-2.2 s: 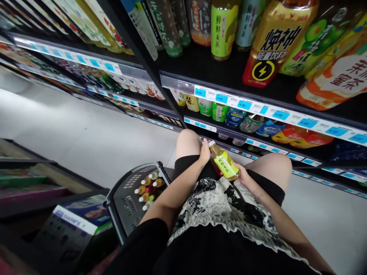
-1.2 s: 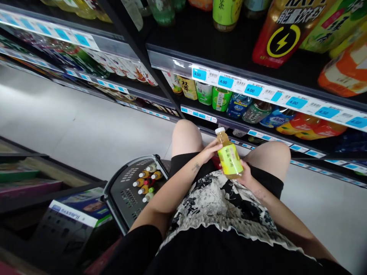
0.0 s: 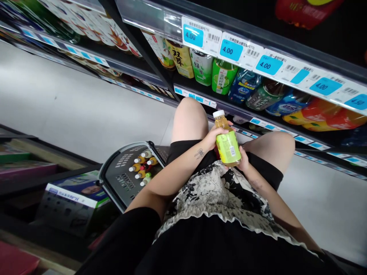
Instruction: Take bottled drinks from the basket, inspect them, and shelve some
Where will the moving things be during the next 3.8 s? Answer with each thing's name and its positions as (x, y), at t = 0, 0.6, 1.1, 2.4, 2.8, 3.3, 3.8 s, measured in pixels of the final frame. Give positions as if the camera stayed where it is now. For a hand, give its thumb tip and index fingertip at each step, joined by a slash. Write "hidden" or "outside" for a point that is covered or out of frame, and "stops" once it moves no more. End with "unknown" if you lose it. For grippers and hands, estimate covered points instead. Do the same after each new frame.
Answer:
tea bottle with lime-green label: (227, 141) (226, 140) (227, 141) (227, 140) (227, 140) (214, 137) hidden
left hand: (227, 132)/(231, 125) (228, 132)/(232, 125) (228, 132)/(233, 125) (228, 131)/(232, 124) (229, 131)/(231, 124) (222, 127)/(218, 127) unknown
right hand: (238, 143)/(227, 146) (238, 145)/(225, 148) (238, 145)/(224, 147) (237, 145)/(224, 147) (238, 144)/(225, 147) (224, 138)/(213, 149) (223, 134)/(209, 141)

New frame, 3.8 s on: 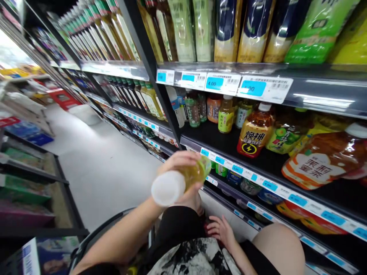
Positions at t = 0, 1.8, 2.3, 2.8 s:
tea bottle with lime-green label: (186, 176) (221, 123) (222, 122) (224, 122)
left hand: (203, 186)/(198, 167) (221, 141)/(211, 129) (219, 141)/(212, 130) (222, 141)/(213, 131)

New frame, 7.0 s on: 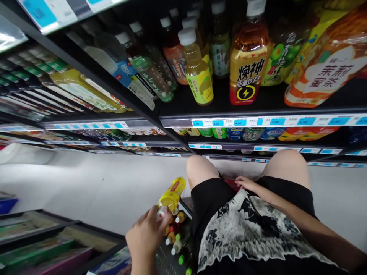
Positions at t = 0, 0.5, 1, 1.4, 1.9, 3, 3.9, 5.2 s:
bright yellow drink bottle: (171, 199) (235, 176) (231, 169) (234, 169) (236, 166) (237, 166) (243, 175) (246, 164)
left hand: (165, 207)/(158, 215) (215, 166)/(215, 175) (211, 159)/(219, 161) (224, 158)/(225, 153) (225, 153)/(227, 151) (226, 154)/(234, 159) (236, 163)/(243, 153) (241, 150)/(241, 148)
right hand: (235, 182)/(236, 182) (246, 168)/(236, 179) (247, 172)/(238, 173) (244, 180)/(234, 175) (244, 180)/(236, 173) (247, 172)/(249, 163) (253, 173)/(238, 191) (252, 164)/(239, 168)

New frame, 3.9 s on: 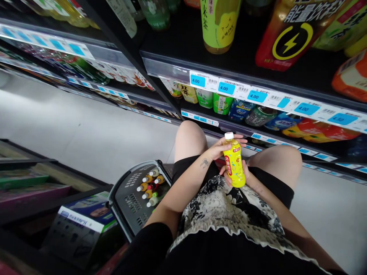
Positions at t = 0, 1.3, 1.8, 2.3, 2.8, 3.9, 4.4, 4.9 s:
bright yellow drink bottle: (234, 161) (239, 149) (244, 151) (245, 151) (245, 151) (246, 151) (246, 150) (243, 147)
left hand: (232, 148)/(242, 138) (240, 133)/(240, 131) (242, 148)/(245, 127) (242, 153)/(244, 129) (241, 147)/(244, 126) (244, 144)/(245, 126) (245, 144)/(245, 125) (243, 137)/(245, 130)
right hand: (244, 161)/(222, 174) (246, 151)/(230, 151) (253, 154)/(233, 156) (254, 155)/(234, 156) (255, 155)/(234, 157) (255, 155)/(233, 155) (255, 155)/(234, 156) (252, 149)/(232, 151)

